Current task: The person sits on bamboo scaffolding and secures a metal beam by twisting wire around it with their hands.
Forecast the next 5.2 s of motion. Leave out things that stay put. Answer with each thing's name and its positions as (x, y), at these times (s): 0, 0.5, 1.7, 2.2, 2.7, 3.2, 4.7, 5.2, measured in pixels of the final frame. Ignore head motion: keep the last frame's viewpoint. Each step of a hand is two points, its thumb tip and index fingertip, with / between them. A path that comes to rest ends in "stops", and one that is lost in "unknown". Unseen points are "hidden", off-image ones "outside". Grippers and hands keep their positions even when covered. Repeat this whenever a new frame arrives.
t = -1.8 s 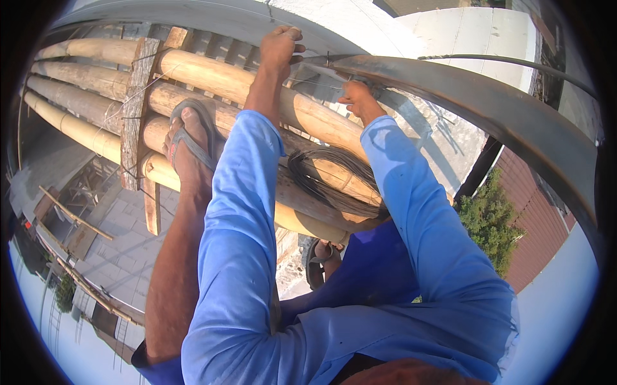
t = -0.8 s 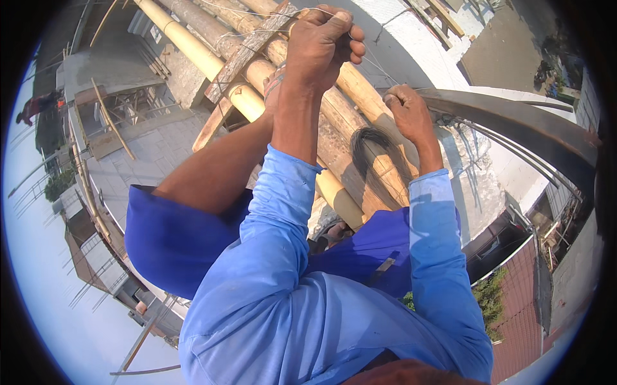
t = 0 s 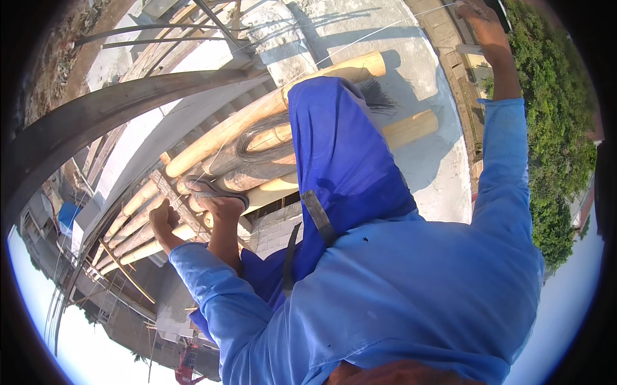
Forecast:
thin silver tie wire: (323, 60) (261, 95) (177, 128) (233, 152) (269, 125) (236, 94) (252, 74) (257, 78)
left hand: (164, 199)/(168, 206) (233, 150)/(226, 147) (155, 166)/(155, 163) (171, 249)/(174, 249) (188, 186)/(186, 188) (182, 184)/(182, 184) (241, 83)/(240, 83) (253, 85)/(235, 67)
right hand: (469, 16)/(463, 9) (354, 17)/(354, 11) (211, 112)/(220, 136) (273, 49)/(270, 65) (257, 68)/(254, 78) (266, 69)/(256, 68) (261, 59)/(263, 69) (248, 64)/(257, 74)

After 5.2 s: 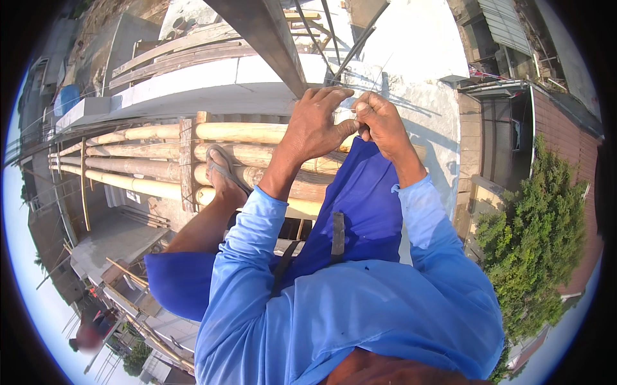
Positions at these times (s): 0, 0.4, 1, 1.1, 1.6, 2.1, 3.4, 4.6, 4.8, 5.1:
thin silver tie wire: (355, 114) (357, 110) (355, 111) (354, 114) (355, 108) (346, 107) (341, 117) (342, 127) (337, 129) (335, 128)
left hand: (351, 117)/(346, 95) (355, 118)/(352, 120) (353, 119)/(349, 123) (355, 122)/(351, 124) (348, 107)/(344, 103) (329, 95)/(326, 92) (345, 106)/(343, 107) (340, 129)/(339, 134) (340, 135)/(338, 133) (342, 141)/(339, 134)
right hand: (357, 100)/(354, 110) (365, 98)/(358, 108) (363, 103)/(359, 112) (365, 104)/(361, 112) (355, 120)/(359, 129) (368, 113)/(367, 115) (338, 127)/(338, 124) (340, 125)/(342, 125) (338, 126)/(340, 127) (342, 122)/(341, 126)

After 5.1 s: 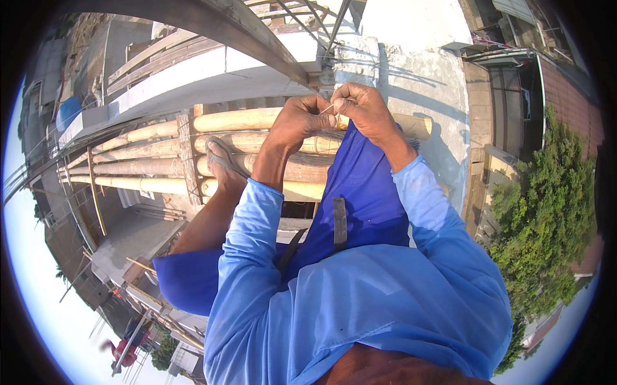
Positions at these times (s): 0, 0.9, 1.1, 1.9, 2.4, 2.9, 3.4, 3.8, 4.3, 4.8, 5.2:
thin silver tie wire: (328, 108) (329, 99) (331, 107) (336, 100) (333, 102) (327, 102) (324, 97) (321, 99) (318, 106) (318, 97) (316, 105)
left hand: (337, 121)/(333, 114) (331, 104)/(332, 105) (326, 115)/(333, 115) (338, 110)/(329, 114) (334, 106)/(332, 100) (318, 109)/(316, 109) (315, 103)/(311, 100) (311, 96)/(310, 91) (310, 115)/(308, 117) (311, 98)/(299, 99) (328, 117)/(308, 113)
right hand: (334, 101)/(334, 105) (334, 92)/(332, 102) (335, 95)/(333, 105) (332, 98)/(330, 108) (338, 92)/(335, 100) (339, 99)/(329, 101) (324, 104)/(317, 100) (319, 114)/(318, 114) (325, 103)/(322, 104) (325, 107)/(324, 105) (327, 106)/(324, 109)

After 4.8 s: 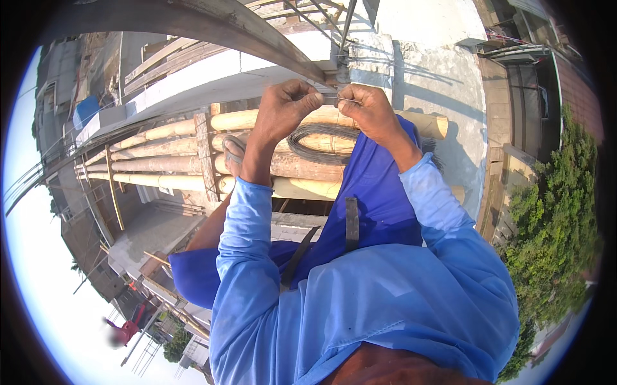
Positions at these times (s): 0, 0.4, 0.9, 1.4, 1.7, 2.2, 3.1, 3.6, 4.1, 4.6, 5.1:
thin silver tie wire: (331, 97) (329, 105) (331, 98) (324, 80) (319, 64) (333, 67) (342, 78) (333, 90) (330, 95) (325, 96) (313, 102)
left hand: (323, 99)/(312, 99) (341, 117)/(321, 113) (348, 104)/(344, 100) (302, 96)/(308, 100) (273, 93)/(280, 96) (275, 101)/(274, 101) (341, 83)/(338, 85) (337, 92)/(339, 94) (321, 104)/(326, 101) (311, 115)/(314, 114) (298, 98)/(299, 94)
right hand: (338, 107)/(337, 105) (340, 106)/(337, 109) (342, 99)/(337, 92) (355, 74)/(356, 75) (382, 47)/(380, 47) (419, 35)/(419, 35) (454, 86)/(457, 76) (337, 78)/(333, 86) (334, 79)/(330, 82) (339, 70)/(332, 72) (321, 102)/(320, 105)

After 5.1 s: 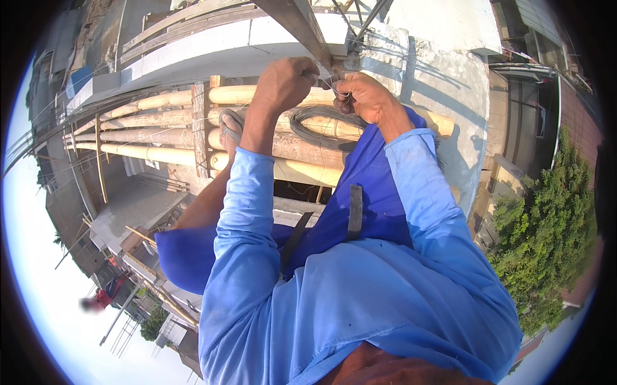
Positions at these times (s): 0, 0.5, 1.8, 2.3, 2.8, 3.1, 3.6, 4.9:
thin silver tie wire: (326, 83) (329, 82) (321, 83) (330, 82) (324, 75) (326, 80) (324, 81) (323, 69)
left hand: (312, 76)/(313, 72) (307, 94)/(307, 90) (321, 88)/(316, 80) (333, 84)/(337, 86) (326, 84)/(322, 88) (330, 86)/(324, 88) (325, 90)/(317, 85) (307, 100)/(307, 103)
right hand: (335, 84)/(332, 87) (355, 57)/(347, 56) (333, 73)/(328, 81) (329, 70)/(324, 78) (324, 70)/(320, 81) (327, 70)/(323, 79) (329, 68)/(325, 76) (355, 54)/(368, 64)

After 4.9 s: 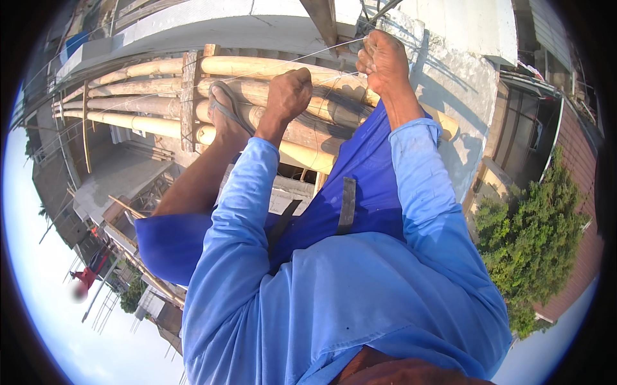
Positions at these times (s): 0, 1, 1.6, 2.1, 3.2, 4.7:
thin silver tie wire: (330, 48) (268, 38) (268, 49) (265, 47) (292, 42) (253, 56)
left hand: (307, 79)/(307, 83) (331, 77)/(324, 66) (116, 59)/(116, 50) (175, 56)/(160, 57) (217, 27)/(225, 27) (293, 37)/(295, 40)
right hand: (367, 38)/(381, 51) (299, 28)/(297, 40) (314, 51)/(324, 64) (330, 43)/(331, 40) (354, 37)/(362, 39) (464, 111)/(467, 114)

